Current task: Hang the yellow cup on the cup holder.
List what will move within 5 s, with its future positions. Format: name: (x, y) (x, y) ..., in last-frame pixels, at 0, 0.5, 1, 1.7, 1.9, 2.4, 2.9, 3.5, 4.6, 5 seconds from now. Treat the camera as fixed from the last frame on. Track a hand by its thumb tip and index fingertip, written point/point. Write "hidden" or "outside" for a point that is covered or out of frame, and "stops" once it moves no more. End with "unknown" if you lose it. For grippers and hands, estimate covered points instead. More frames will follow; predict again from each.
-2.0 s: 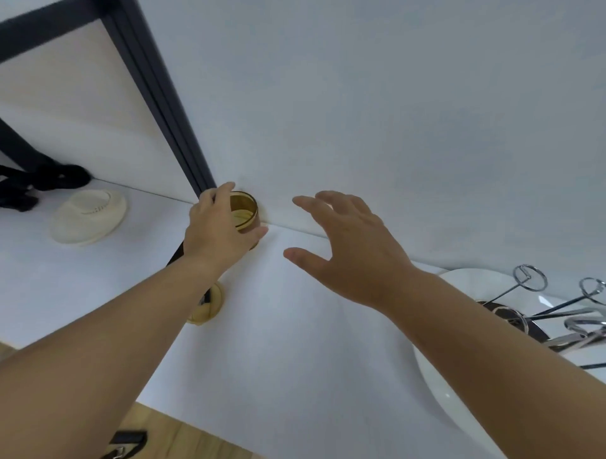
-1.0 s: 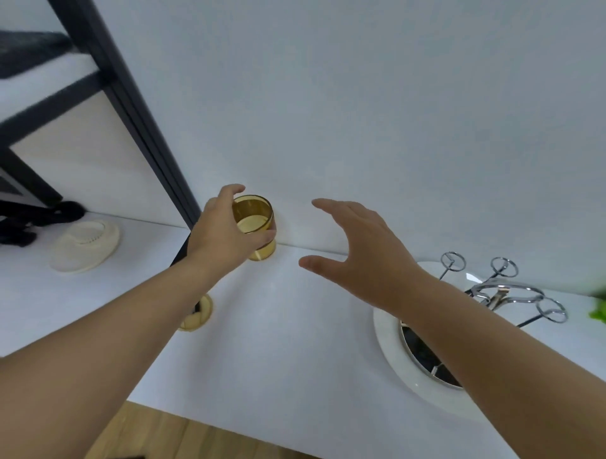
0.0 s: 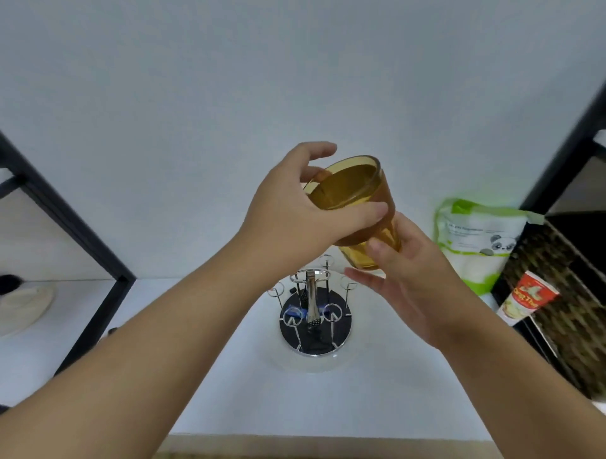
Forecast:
amber glass cup with brown sleeve: (356, 208) (400, 264) (413, 325) (418, 340) (416, 347) (375, 340) (321, 319) (306, 333) (307, 334) (291, 331)
chrome cup holder with round black base: (314, 314) (314, 314) (314, 314) (320, 318) (319, 320) (315, 321) (307, 317) (300, 318) (295, 321) (307, 323)
left hand: (387, 201)/(341, 139) (363, 204)/(361, 202) (299, 322)/(292, 305) (330, 327)/(324, 321) (322, 332)/(315, 318) (285, 314)/(280, 301) (282, 311)/(278, 298) (281, 311)/(278, 298) (279, 310)/(278, 297) (268, 290)/(261, 272)
right hand: (358, 242)/(355, 206) (441, 264)/(388, 245) (460, 336)/(402, 298) (463, 351)/(409, 315) (462, 363)/(408, 322) (389, 338)/(403, 304) (315, 321)/(328, 267) (307, 336)/(305, 291) (301, 346)/(308, 291) (313, 350)/(323, 290)

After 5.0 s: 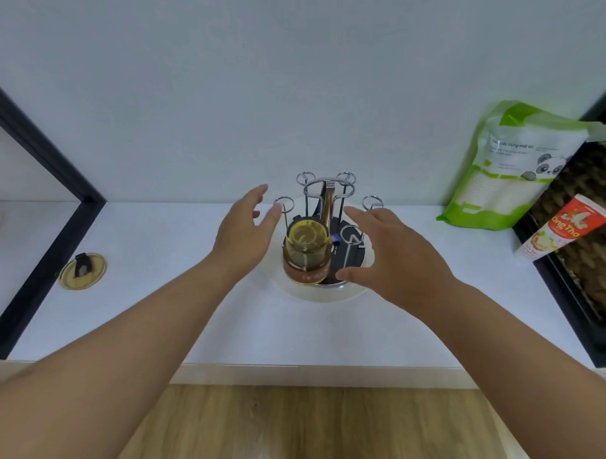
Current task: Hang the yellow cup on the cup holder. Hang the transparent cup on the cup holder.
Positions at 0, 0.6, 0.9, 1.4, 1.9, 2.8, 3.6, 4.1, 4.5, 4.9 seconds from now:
amber glass cup with brown sleeve: (307, 250) (295, 239) (293, 238) (293, 237) (291, 231) stops
chrome cup holder with round black base: (328, 240) (326, 243) (326, 243) (328, 226) stops
left hand: (277, 202)/(266, 183) (303, 237)/(286, 202) (296, 236)/(284, 204) (298, 231)/(276, 194) (340, 42)/(313, 9) unknown
right hand: (335, 271)/(348, 203) (338, 262)/(357, 208) (341, 267)/(357, 213) (342, 266)/(357, 205) (485, 97)/outside unknown

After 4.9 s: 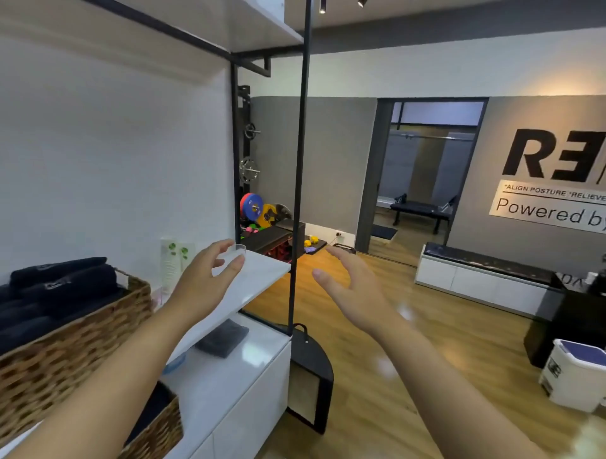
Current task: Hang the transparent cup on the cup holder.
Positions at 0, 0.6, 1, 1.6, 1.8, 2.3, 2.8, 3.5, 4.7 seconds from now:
transparent glass cup with cartoon face: (236, 256) (236, 256) (236, 256) (236, 256) (236, 256) (239, 248) (244, 234) (214, 264) hidden
left hand: (240, 254)/(235, 238) (260, 248)/(258, 245) (261, 255)/(242, 247) (251, 252)/(220, 244) (251, 251)/(221, 244) (250, 248)/(231, 245) (258, 236)/(236, 229) (236, 265)/(197, 257) unknown
right hand: (315, 267)/(326, 242) (330, 230)/(324, 230) (304, 239)/(299, 237) (274, 241)/(272, 239) (268, 240)/(266, 238) (261, 232)/(261, 230) (268, 222)/(267, 220) (229, 269)/(222, 247) unknown

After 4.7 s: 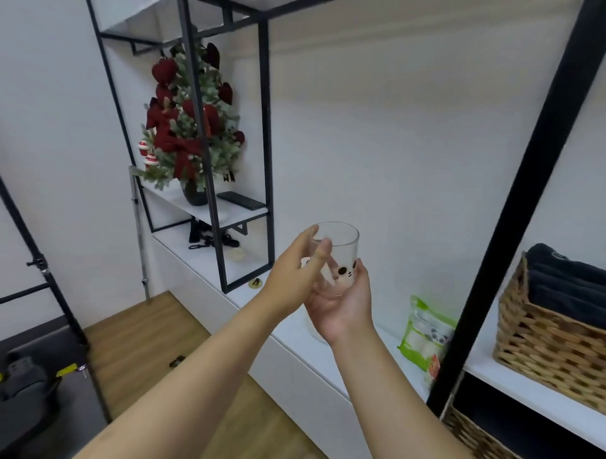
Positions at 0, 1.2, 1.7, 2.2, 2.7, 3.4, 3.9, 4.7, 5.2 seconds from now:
amber glass cup with brown sleeve: (318, 305) (318, 305) (318, 305) (319, 305) (316, 302) (311, 299) (309, 296) (306, 293) (302, 283)
transparent glass cup with cartoon face: (334, 256) (347, 240) (345, 278) (336, 307) (334, 307) (323, 308) (323, 314) (320, 311) (317, 309)
left hand: (332, 238)/(325, 229) (313, 245)/(317, 240) (318, 274)/(323, 267) (317, 300)/(321, 292) (318, 299)/(323, 291) (317, 300)/(322, 291) (317, 300)/(322, 291) (317, 299)/(323, 290) (314, 297)/(317, 290)
right hand: (347, 257)/(319, 259) (347, 230)/(338, 234) (345, 268)/(339, 268) (337, 299)/(334, 299) (329, 293)/(345, 290) (317, 302)/(324, 288) (316, 310)/(327, 298) (311, 310)/(328, 296) (318, 316)/(334, 301)

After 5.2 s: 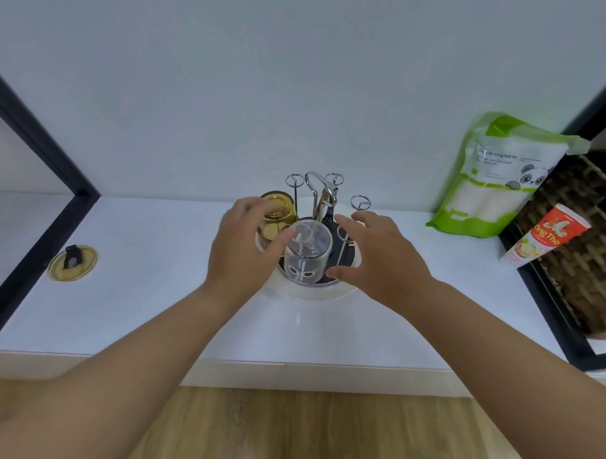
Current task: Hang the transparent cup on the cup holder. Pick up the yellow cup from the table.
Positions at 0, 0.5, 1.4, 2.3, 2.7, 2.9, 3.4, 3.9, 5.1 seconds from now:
chrome cup holder with round black base: (324, 240) (324, 244) (323, 245) (322, 245) (317, 244) (314, 244) (311, 244) (321, 246) (321, 246)
transparent glass cup with cartoon face: (307, 251) (303, 247) (295, 242) (297, 244) (286, 237) (281, 234) (276, 231) (285, 236) (285, 236)
left hand: (290, 228)/(280, 206) (324, 255)/(289, 214) (311, 246)/(276, 211) (308, 248)/(275, 214) (290, 244)/(265, 210) (287, 244)/(258, 206) (286, 245)/(255, 205) (277, 242)/(245, 202) unknown
right hand: (326, 269)/(337, 212) (347, 246)/(337, 220) (348, 239)/(339, 231) (339, 241)/(339, 222) (325, 244)/(326, 230) (315, 243)/(320, 231) (309, 242)/(316, 229) (338, 240)/(347, 210) unknown

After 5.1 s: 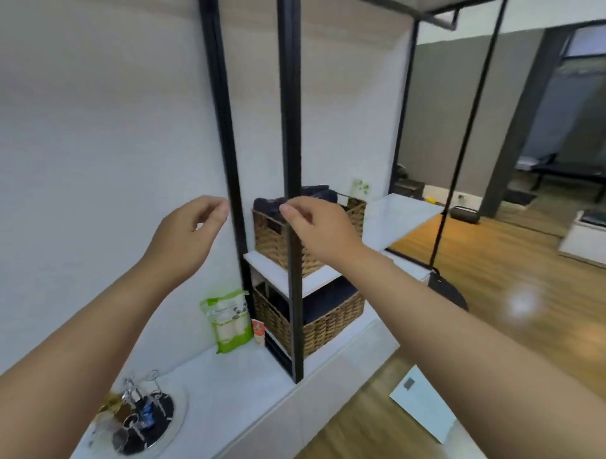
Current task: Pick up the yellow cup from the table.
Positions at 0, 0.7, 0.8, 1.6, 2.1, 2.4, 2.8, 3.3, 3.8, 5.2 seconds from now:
left hand: (223, 203)/(232, 203) (582, 202)/(582, 201) outside outside unknown
right hand: (284, 204)/(283, 208) outside outside unknown

